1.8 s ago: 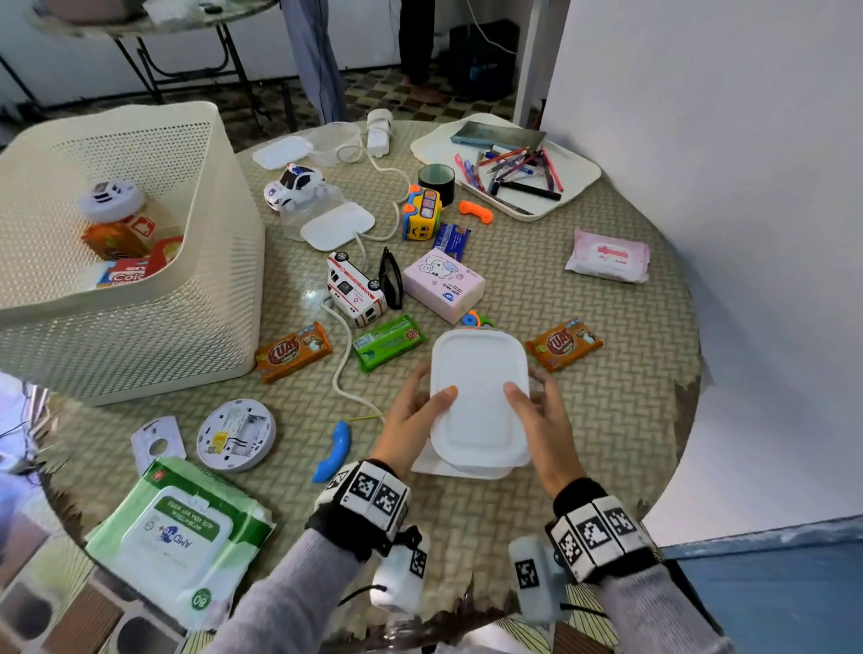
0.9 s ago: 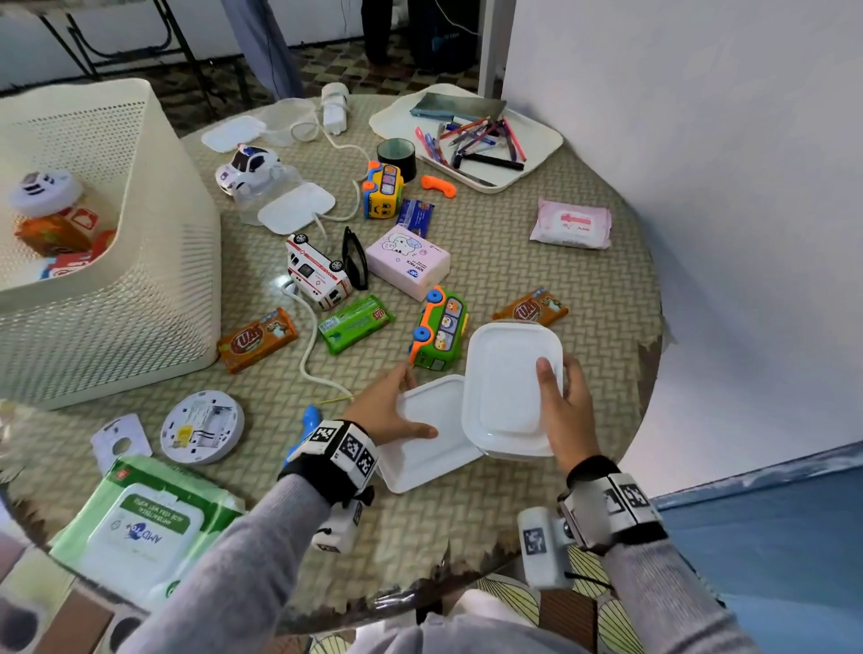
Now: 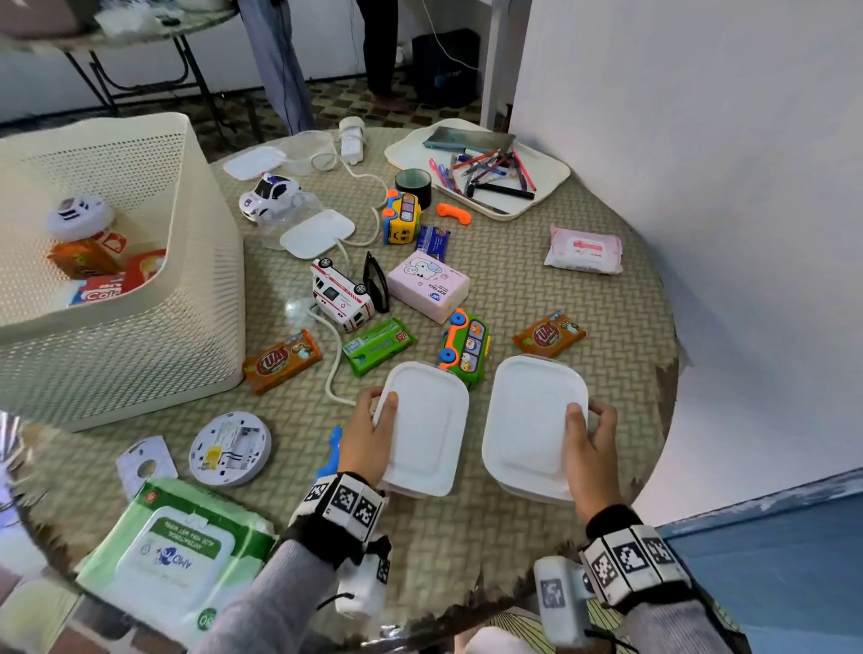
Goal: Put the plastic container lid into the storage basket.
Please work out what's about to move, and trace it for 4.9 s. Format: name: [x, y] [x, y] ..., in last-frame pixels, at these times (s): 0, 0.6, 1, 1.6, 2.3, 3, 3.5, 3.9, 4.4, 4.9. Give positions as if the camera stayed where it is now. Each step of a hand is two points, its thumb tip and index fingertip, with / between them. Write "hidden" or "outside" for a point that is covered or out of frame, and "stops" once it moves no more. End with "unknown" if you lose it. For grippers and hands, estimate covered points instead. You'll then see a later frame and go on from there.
white-lidded plastic container: [534, 426] [425, 445] [386, 491] outside outside outside outside [16, 122] [116, 131] [85, 189]
white-lidded plastic container: [422, 427] [294, 387] [262, 423] [17, 602] outside outside outside outside [63, 110] [104, 164]
left hand: [391, 392]/[391, 391] [282, 345]/[292, 348] [260, 368]/[278, 364] [75, 488]/[113, 477] outside outside outside outside [88, 78]/[107, 85] [136, 164]/[157, 141]
right hand: [574, 402]/[578, 399] [469, 433]/[479, 438] [433, 486]/[440, 493] outside outside outside outside/[14, 133] [15, 79]/[48, 89] [121, 101]/[138, 104] [87, 169]/[94, 166]

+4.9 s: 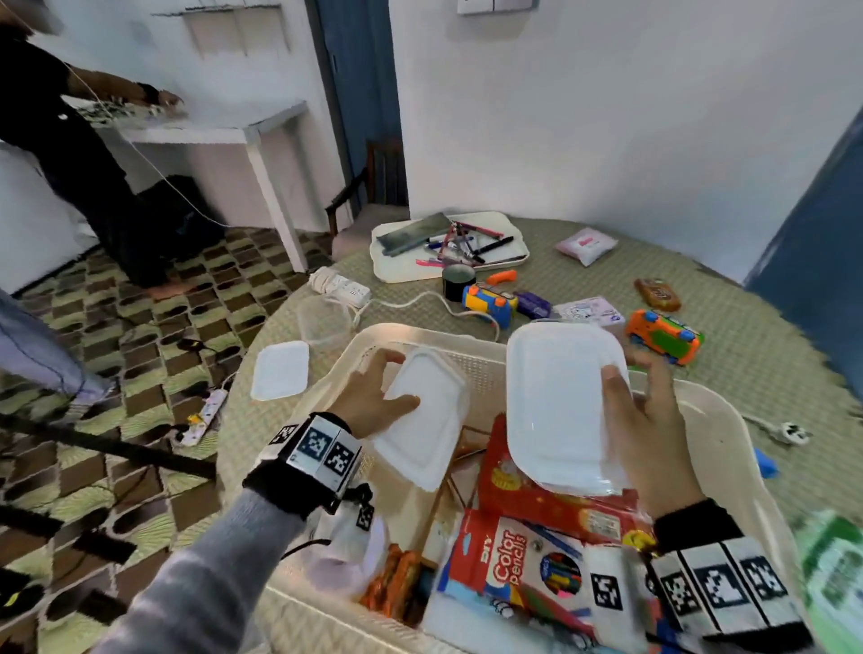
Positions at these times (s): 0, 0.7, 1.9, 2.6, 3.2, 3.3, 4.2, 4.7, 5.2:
white-lidded plastic container: [566, 406] [568, 435] [562, 451] [489, 454] [420, 453] [416, 457] [402, 445] [417, 443] [417, 443]
white-lidded plastic container: [421, 417] [412, 452] [407, 466] [415, 483] stops
left hand: [422, 395]/[404, 361] [403, 438]/[400, 404] [408, 463]/[412, 424] [337, 384]/[335, 341] [308, 449]/[309, 397] [308, 448]/[308, 398] [311, 446]/[309, 406] [365, 402]/[362, 357] [751, 448]/[753, 413]
right hand: [608, 366]/[611, 357] [603, 391]/[604, 381] [587, 402]/[590, 388] [514, 416]/[518, 409] [448, 447]/[464, 422] [441, 455]/[451, 417] [395, 494]/[388, 462] [445, 422]/[440, 386] [781, 473]/[775, 428]

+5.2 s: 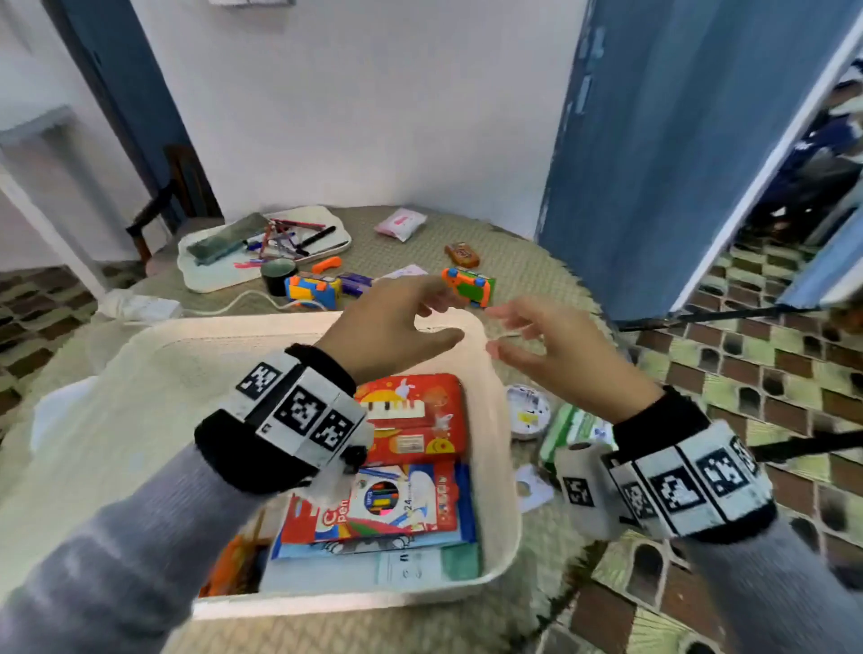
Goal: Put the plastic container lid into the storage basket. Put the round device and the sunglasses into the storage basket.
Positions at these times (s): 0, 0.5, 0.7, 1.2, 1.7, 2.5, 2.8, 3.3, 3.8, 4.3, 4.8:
white detector mounting plate: [531, 488] [531, 488] [531, 488] [531, 488] [531, 488] [531, 488] [531, 488] [530, 498] [526, 467] [523, 346] [531, 342]
left hand: [454, 332]/[457, 308] [781, 502]/[759, 464] [776, 552]/[763, 513] [714, 498]/[700, 471] [629, 397]/[620, 380] [564, 438]/[548, 427] [578, 499]/[562, 491] [591, 546]/[573, 544] [567, 515]/[546, 518] [559, 419]/[506, 424] [561, 419]/[497, 403]
right hand: [481, 346]/[479, 317] [773, 507]/[758, 479] [807, 556]/[791, 531] [779, 521]/[763, 502] [669, 389]/[659, 383] [573, 382]/[557, 383] [552, 428]/[534, 437] [554, 496]/[505, 508] [537, 479]/[517, 476] [517, 354]/[511, 352] [528, 349]/[515, 343]

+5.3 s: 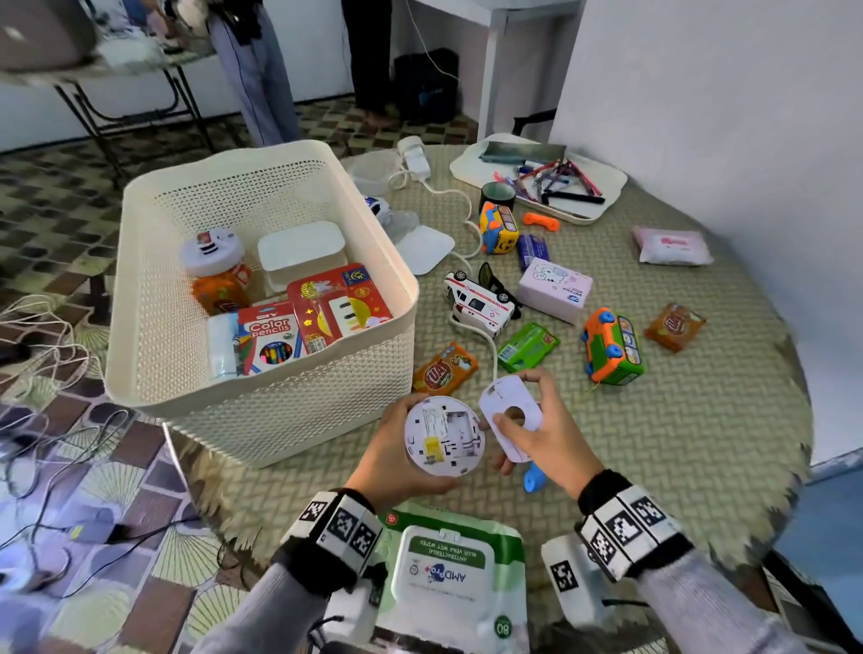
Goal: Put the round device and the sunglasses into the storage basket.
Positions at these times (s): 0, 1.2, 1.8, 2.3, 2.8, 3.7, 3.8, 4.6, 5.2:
round white smoke detector: [444, 437] [525, 358] [520, 360] [509, 357] [506, 359] [515, 365] [519, 363] [515, 385] [467, 381]
white detector mounting plate: [511, 417] [535, 353] [525, 357] [513, 353] [510, 355] [518, 363] [522, 360] [517, 382] [477, 381]
left hand: [460, 482]/[429, 400] [507, 419]/[491, 323] [498, 416]/[497, 315] [490, 414]/[490, 316] [487, 419]/[486, 314] [495, 430]/[490, 323] [500, 426]/[494, 322] [516, 450]/[493, 345] [493, 435]/[461, 348]
right hand: [496, 414]/[511, 381] [509, 383]/[521, 318] [506, 391]/[502, 319] [501, 384]/[498, 317] [496, 387]/[504, 325] [500, 399]/[518, 337] [505, 394]/[524, 334] [498, 415]/[523, 357] [516, 366]/[515, 353]

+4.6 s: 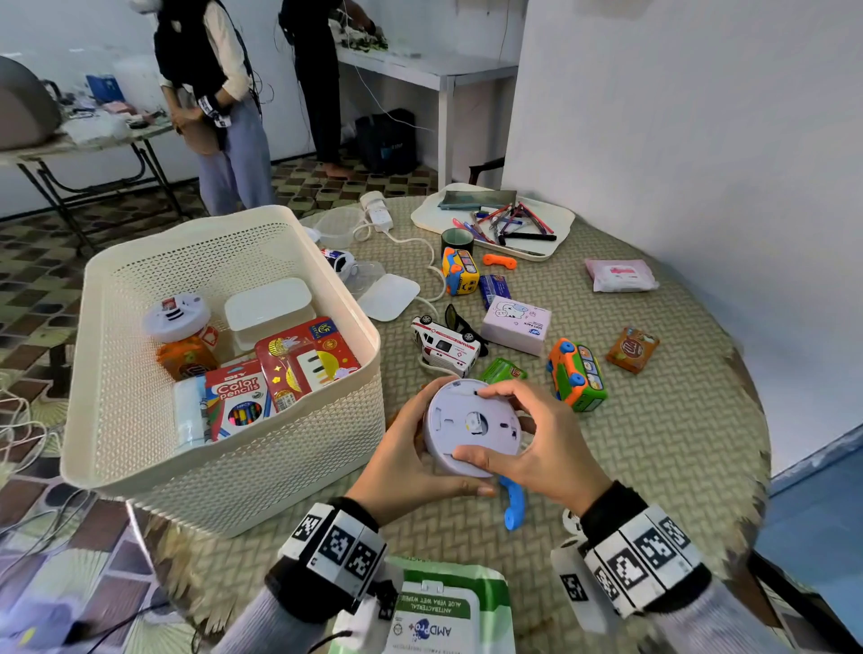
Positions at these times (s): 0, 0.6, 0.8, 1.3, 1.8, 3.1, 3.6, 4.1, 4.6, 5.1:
round white smoke detector: [472, 426] [431, 427] [432, 414] [455, 349] [459, 359] [414, 407] [238, 512] outside outside outside
white detector mounting plate: [476, 422] [443, 426] [445, 415] [461, 353] [463, 363] hidden hidden hidden hidden hidden
black sunglasses: [464, 328] [464, 328] [464, 328] [464, 328] [471, 325] [500, 437] [391, 627] [172, 639] [48, 330] [102, 261]
left hand: [484, 489]/[454, 387] [461, 476]/[426, 393] [466, 458]/[431, 384] [488, 380]/[444, 334] [490, 384]/[447, 346] [457, 463]/[435, 366] [319, 570]/[315, 412] [26, 555]/[76, 382] outside [39, 271]/[25, 211]
right hand: [461, 456]/[481, 397] [479, 406]/[477, 393] [489, 384]/[483, 378] [492, 339]/[489, 336] [483, 336]/[484, 334] [505, 374]/[521, 374] [413, 507]/[426, 524] [213, 505]/[246, 513] [77, 277]/[91, 256] [114, 245]/[122, 227]

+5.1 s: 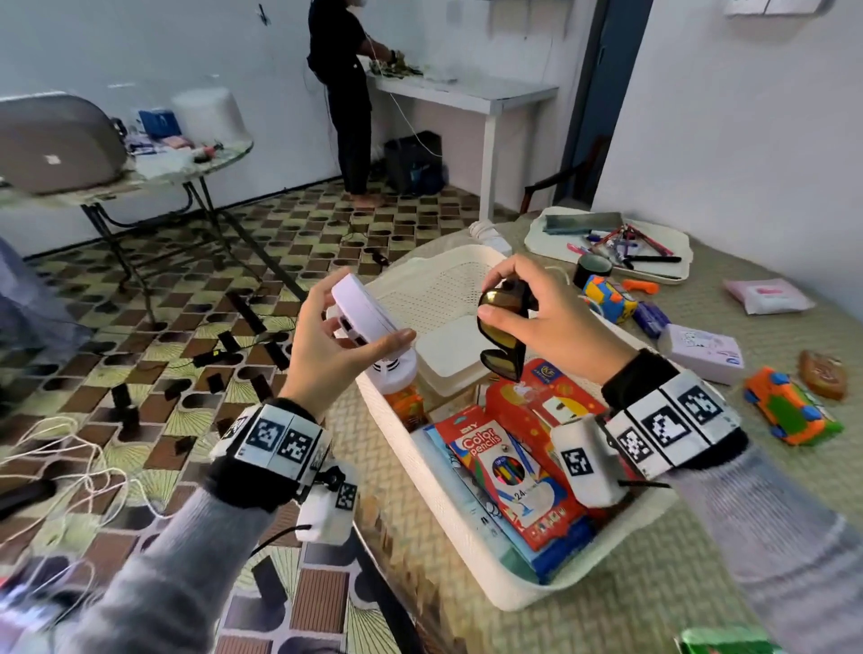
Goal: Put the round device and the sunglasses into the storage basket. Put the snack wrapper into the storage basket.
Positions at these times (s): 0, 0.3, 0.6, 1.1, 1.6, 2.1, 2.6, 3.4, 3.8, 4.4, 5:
round white smoke detector: [364, 314] [387, 314] [393, 312] [391, 336] [390, 343] [385, 335] [384, 337] [373, 343] hidden hidden hidden
black sunglasses: [504, 329] [495, 338] [483, 344] [454, 332] [448, 362] [435, 380] [430, 382] [430, 382] [430, 382] [430, 382] hidden
left hand: [404, 340]/[353, 273] [425, 337]/[369, 282] [424, 342]/[380, 280] [391, 378]/[414, 317] [396, 376]/[419, 329] [404, 346]/[417, 327] [400, 344]/[411, 333] [410, 315]/[422, 302] [528, 309]/[541, 299] outside outside
right hand: [482, 308]/[487, 289] [479, 324]/[482, 305] [470, 328]/[474, 312] [442, 309]/[451, 296] [441, 343]/[450, 329] [435, 363]/[441, 359] [428, 393]/[423, 349] [453, 339]/[453, 318] [591, 323]/[582, 295] outside outside

